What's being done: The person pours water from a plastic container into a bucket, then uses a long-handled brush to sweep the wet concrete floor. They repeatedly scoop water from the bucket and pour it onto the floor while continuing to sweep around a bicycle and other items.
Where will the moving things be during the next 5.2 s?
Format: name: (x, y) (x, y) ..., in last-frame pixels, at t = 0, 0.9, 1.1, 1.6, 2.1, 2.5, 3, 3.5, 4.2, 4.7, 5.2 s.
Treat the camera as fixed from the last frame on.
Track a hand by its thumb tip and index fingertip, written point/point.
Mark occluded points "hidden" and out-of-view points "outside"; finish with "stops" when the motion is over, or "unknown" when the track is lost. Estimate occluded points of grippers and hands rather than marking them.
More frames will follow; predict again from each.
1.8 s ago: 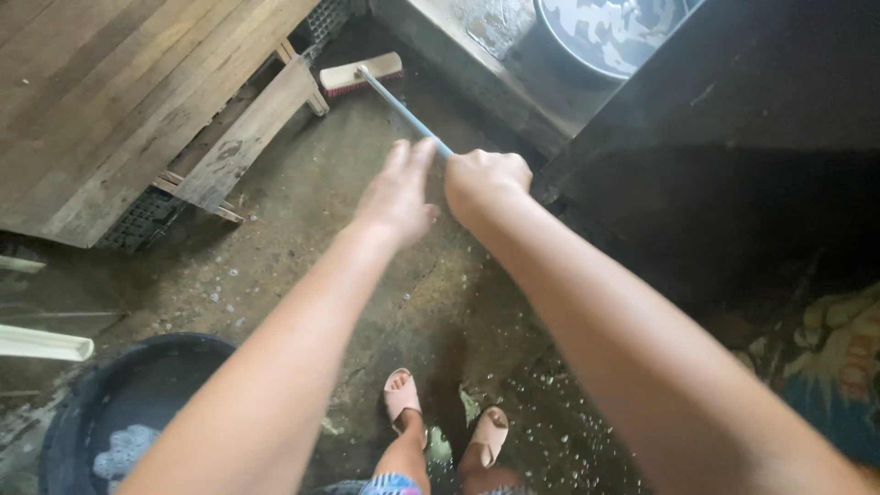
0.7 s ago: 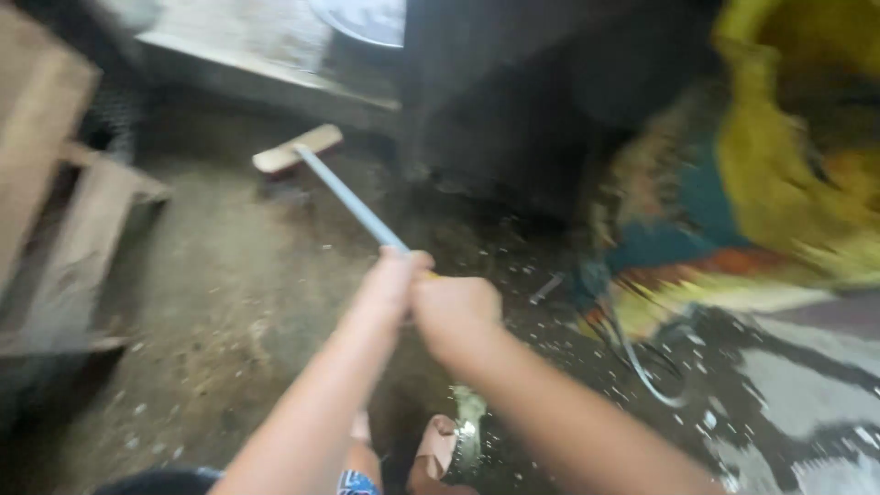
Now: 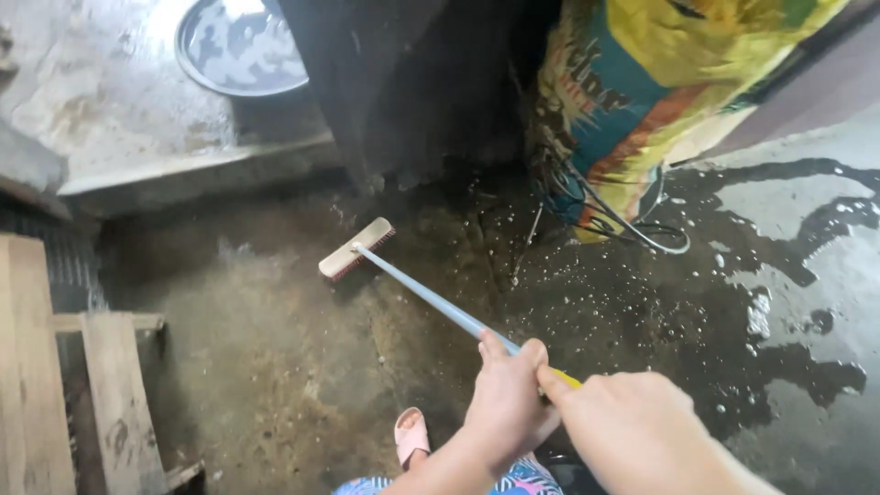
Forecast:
long-handled scrub brush with blue pole and yellow grip: (433, 298) (558, 340) (553, 306) (559, 311) (568, 299) (551, 279) (528, 284) (495, 304) (457, 335) (436, 349) (356, 322)
left hand: (549, 398)/(539, 376) (608, 449)/(605, 431) (596, 370)/(557, 335) (583, 367)/(562, 347) (597, 365)/(571, 337) (577, 335)/(553, 322) (559, 343)/(538, 330) (531, 361)/(513, 355) (506, 393)/(498, 386) (508, 422)/(488, 417) (438, 392)/(424, 391)
right hand: (584, 419)/(556, 377) outside/(634, 450) (621, 439)/(609, 408) (625, 436)/(629, 439) (638, 430)/(639, 432) (632, 389)/(618, 377) (601, 397)/(605, 399) (571, 427)/(574, 411) (542, 463)/(547, 463) (528, 485)/(536, 476) (438, 440)/(444, 439)

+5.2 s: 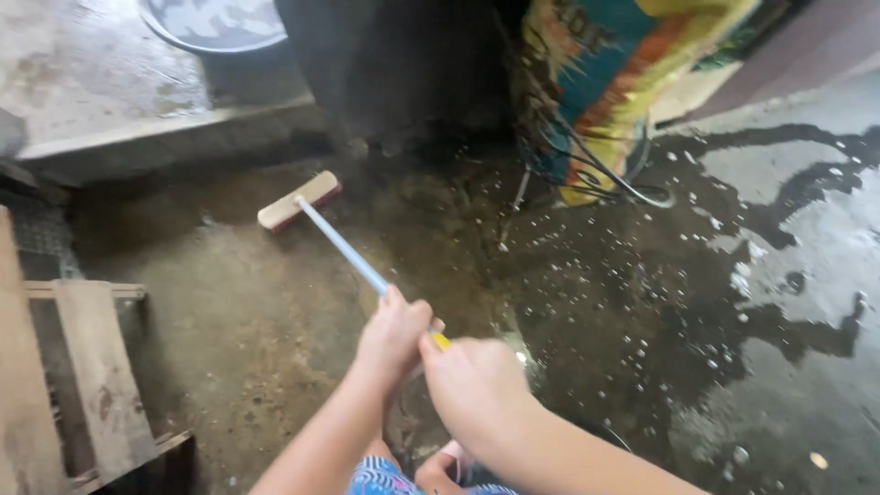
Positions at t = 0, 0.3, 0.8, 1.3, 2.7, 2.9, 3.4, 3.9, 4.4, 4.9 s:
long-handled scrub brush with blue pole and yellow grip: (349, 253) (279, 207) (174, 179) (65, 177) (207, 140) (143, 133) (211, 231) (231, 259) (178, 399) outside
left hand: (434, 327)/(420, 327) (358, 269)/(350, 273) (284, 245)/(276, 245) (216, 208)/(203, 220) (346, 148)/(340, 156) (298, 159)/(285, 149) (342, 187)/(340, 219) (333, 163)/(339, 191) (276, 275)/(295, 290) (158, 374)/(170, 380)
right hand: (436, 358)/(442, 360) (353, 301)/(354, 306) (273, 259)/(265, 230) (168, 206)/(163, 192) (311, 135)/(337, 111) (228, 135)/(254, 126) (351, 175)/(318, 181) (368, 149)/(332, 158) (269, 257)/(243, 289) (80, 380)/(110, 391)

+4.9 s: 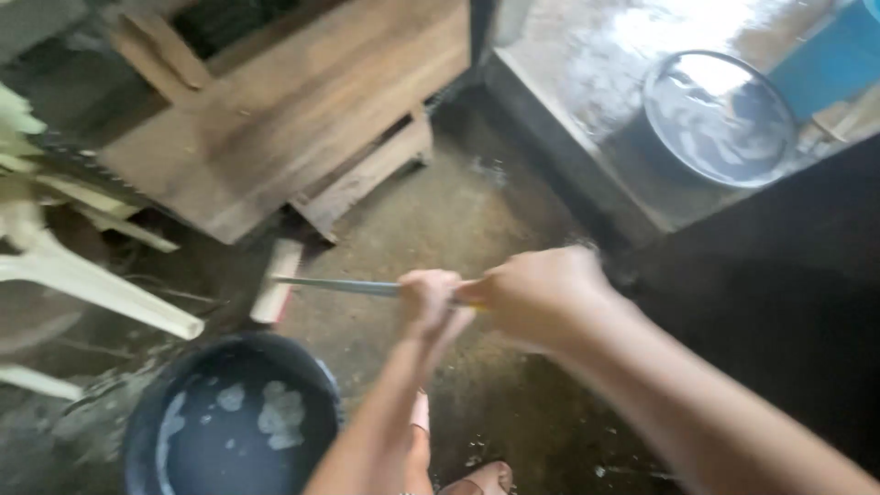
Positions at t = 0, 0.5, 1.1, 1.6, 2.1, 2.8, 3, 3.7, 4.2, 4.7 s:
long-handled scrub brush with blue pole and yellow grip: (360, 287) (313, 254) (498, 341) (505, 274) (545, 202) (577, 72) (582, 58) (554, 38) (587, 54) (602, 132)
left hand: (452, 284)/(453, 298) (443, 262)/(431, 275) (630, 373)/(614, 381) (551, 358)/(540, 358) (566, 308)/(560, 297) (565, 153)/(551, 174) (549, 156)/(559, 161) (529, 132)/(536, 137) (575, 135)/(551, 132) (577, 198)/(590, 199)
right hand: (508, 305)/(492, 316) (444, 263)/(442, 278) (721, 433)/(669, 391) (596, 409)/(584, 381) (590, 345)/(580, 304) (560, 106)/(573, 146) (561, 65)/(574, 97) (496, 4)/(489, 36) (528, 54)/(526, 77) (559, 118)/(548, 146)

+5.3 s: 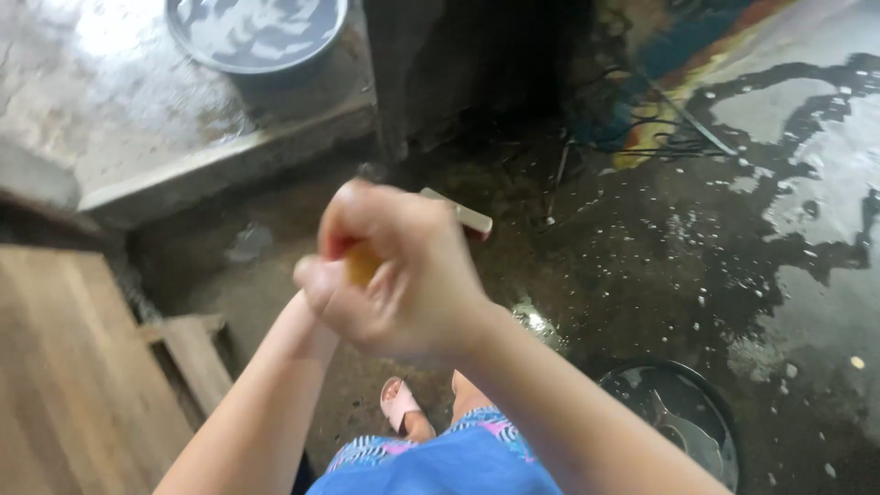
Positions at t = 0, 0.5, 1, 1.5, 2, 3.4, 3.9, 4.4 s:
long-handled scrub brush with blue pole and yellow grip: (447, 210) (440, 214) (599, 200) (692, 186) (786, 192) outside outside outside
left hand: (360, 263)/(364, 228) (204, 168)/(258, 230) (490, 202)/(483, 232) (615, 202)/(607, 227) (728, 212)/(719, 224) outside outside outside
right hand: (319, 274)/(336, 270) (299, 215)/(306, 206) (480, 231)/(482, 221) (572, 227)/(585, 227) (673, 226)/(687, 228) outside outside outside

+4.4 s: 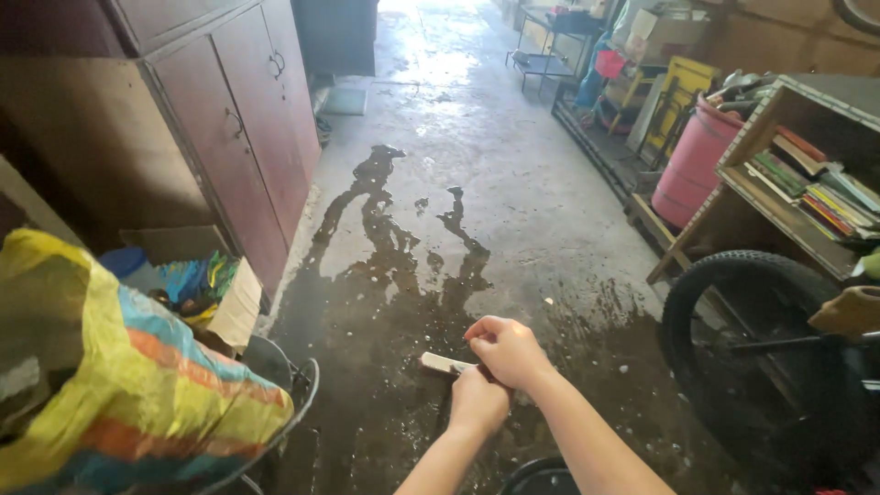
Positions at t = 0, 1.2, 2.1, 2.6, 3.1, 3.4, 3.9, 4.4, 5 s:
long-handled scrub brush with blue pole and yellow grip: (455, 370) (551, 392) (563, 434) (538, 423) (506, 463) (502, 472) (488, 478) (492, 445) (496, 422)
left hand: (508, 380)/(505, 383) (628, 434)/(625, 428) outside outside outside outside outside outside outside
right hand: (481, 347)/(472, 342) (590, 385)/(580, 381) (626, 494)/(616, 488) (572, 481)/(567, 476) outside outside outside outside outside

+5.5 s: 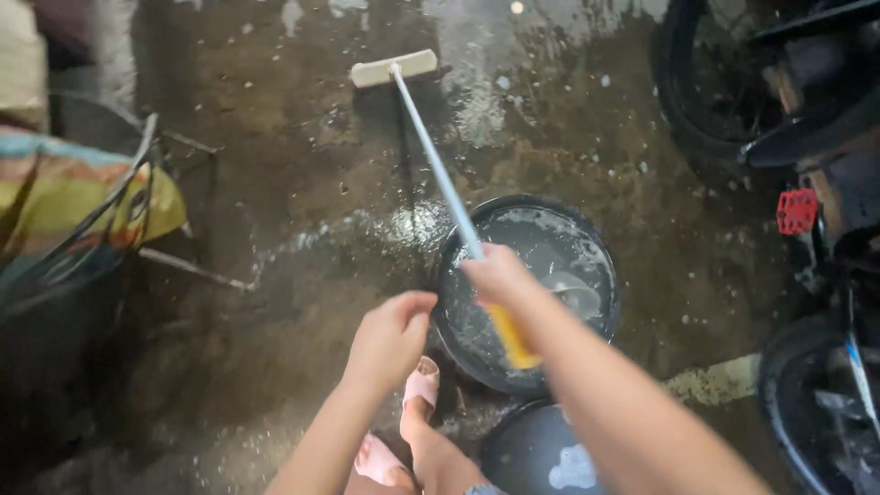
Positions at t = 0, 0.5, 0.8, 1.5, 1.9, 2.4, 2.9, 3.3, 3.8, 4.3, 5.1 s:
long-handled scrub brush with blue pole and yellow grip: (443, 179) (421, 399) outside outside outside outside hidden outside outside hidden outside
left hand: (419, 319)/(436, 305) (470, 492)/(453, 399) outside outside outside outside outside outside outside outside outside
right hand: (466, 270)/(470, 255) (577, 442)/(592, 428) outside outside outside unknown

